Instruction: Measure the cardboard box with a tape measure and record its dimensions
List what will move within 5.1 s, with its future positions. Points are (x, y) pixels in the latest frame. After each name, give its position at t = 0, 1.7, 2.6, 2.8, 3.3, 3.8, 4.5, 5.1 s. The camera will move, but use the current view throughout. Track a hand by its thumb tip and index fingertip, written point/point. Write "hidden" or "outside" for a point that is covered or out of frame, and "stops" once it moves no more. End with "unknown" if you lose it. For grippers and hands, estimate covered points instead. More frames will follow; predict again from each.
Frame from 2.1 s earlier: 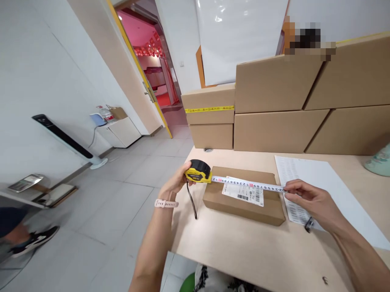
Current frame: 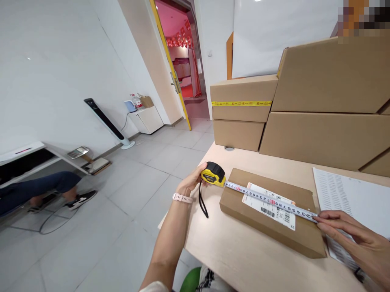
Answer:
yellow and black tape measure: (213, 174) (246, 284) (270, 267) (268, 270) (260, 267) stops
right hand: (323, 228)/(319, 227) (296, 201)/(284, 197) (273, 182)/(265, 178) stops

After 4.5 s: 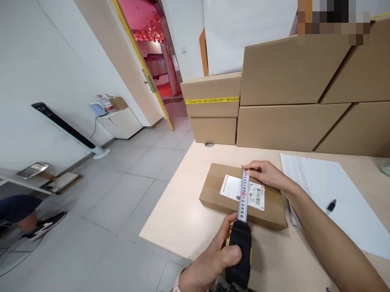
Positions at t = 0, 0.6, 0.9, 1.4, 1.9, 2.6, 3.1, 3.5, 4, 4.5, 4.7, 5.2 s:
yellow and black tape measure: (239, 251) (238, 251) (234, 251) (179, 229) (184, 202) (223, 213) (237, 201) (245, 208) stops
small cardboard box with shipping label: (243, 195) (243, 195) (243, 195) (243, 195) (247, 183) (246, 164) stops
left hand: (240, 250)/(243, 216) (238, 251)/(242, 216) (232, 254)/(240, 216) (169, 227)/(180, 204) (171, 197)/(189, 176) (211, 193)/(235, 189) (227, 182)/(247, 183) (230, 186)/(253, 188) (229, 186)/(255, 189) (230, 186)/(255, 189) (230, 187)/(256, 191) (231, 189)/(254, 190)
right hand: (245, 171)/(239, 170) (246, 171)/(239, 170) (246, 169)/(240, 166) (296, 217)/(288, 196) (279, 199)/(287, 172) (284, 148)/(279, 140) (265, 140)/(254, 140) (254, 141)/(254, 154) (249, 139)/(254, 151) (251, 139)/(257, 153) stops

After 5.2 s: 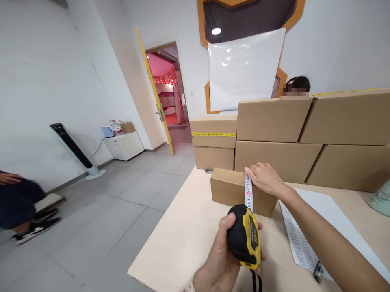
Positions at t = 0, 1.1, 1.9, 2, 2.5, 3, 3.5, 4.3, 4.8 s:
yellow and black tape measure: (244, 236) (227, 274) (214, 244) (208, 241) stops
small cardboard box with shipping label: (244, 191) (244, 191) (244, 191) (244, 191) (245, 184) (237, 197) stops
black and clear pen: (319, 270) (319, 270) (319, 270) (319, 270) (319, 270) (319, 270) (362, 268) (382, 238) (375, 234)
left hand: (231, 212)/(252, 215) outside/(238, 234) (210, 267)/(222, 225) (215, 245)/(216, 205) (213, 174)/(216, 172) (227, 212)/(226, 199) outside outside/(342, 289) outside/(342, 287)
right hand: (246, 169)/(253, 181) (281, 190)/(277, 185) (300, 242)/(292, 234) (298, 227)/(291, 218) (284, 188)/(270, 181) (311, 220)/(321, 228) (337, 238)/(326, 232) (332, 239)/(325, 238) (324, 245)/(343, 266)

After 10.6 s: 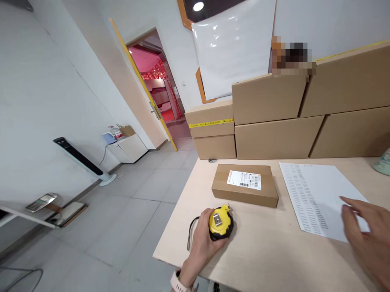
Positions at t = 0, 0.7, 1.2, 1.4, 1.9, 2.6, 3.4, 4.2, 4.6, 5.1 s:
yellow and black tape measure: (221, 222) (235, 181) (202, 169) (202, 168) (199, 168) (199, 171) (198, 169) (246, 227) (243, 222) (245, 229)
left hand: (222, 241)/(215, 213) (229, 176)/(236, 179) (198, 160)/(202, 162) (198, 160)/(202, 162) (195, 161)/(200, 163) (195, 164)/(198, 165) (194, 162)/(198, 163) (248, 241)/(251, 212) (242, 222)/(245, 212) (245, 232)/(250, 213)

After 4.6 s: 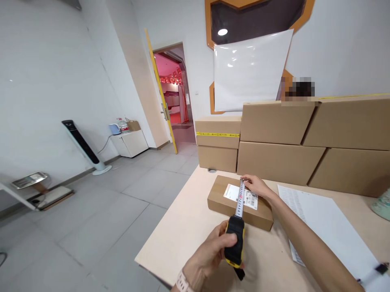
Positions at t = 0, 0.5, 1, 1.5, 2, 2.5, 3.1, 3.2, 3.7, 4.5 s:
yellow and black tape measure: (235, 239) (237, 247) (237, 249) (237, 249) (235, 245) (200, 215) (206, 185) (211, 187) (226, 202) (225, 209)
small cardboard box with shipping label: (240, 202) (240, 202) (240, 202) (240, 202) (240, 202) (240, 202) (244, 185) (244, 182) (243, 180) (247, 182)
left hand: (236, 238)/(240, 228) (238, 249)/(244, 231) (240, 251)/(245, 231) (239, 250)/(244, 232) (233, 249)/(242, 231) (198, 212)/(204, 205) (204, 182)/(210, 176) (209, 185)/(214, 176) (221, 191)/(236, 190) (222, 197)/(236, 197)
right hand: (243, 183)/(240, 179) (241, 182)/(243, 187) (241, 182)/(243, 188) (242, 182)/(244, 188) (243, 178)/(242, 180) (274, 214)/(275, 202) (263, 195)/(268, 176) (261, 182)/(269, 169) (260, 180)/(267, 169) (246, 158)/(244, 166)

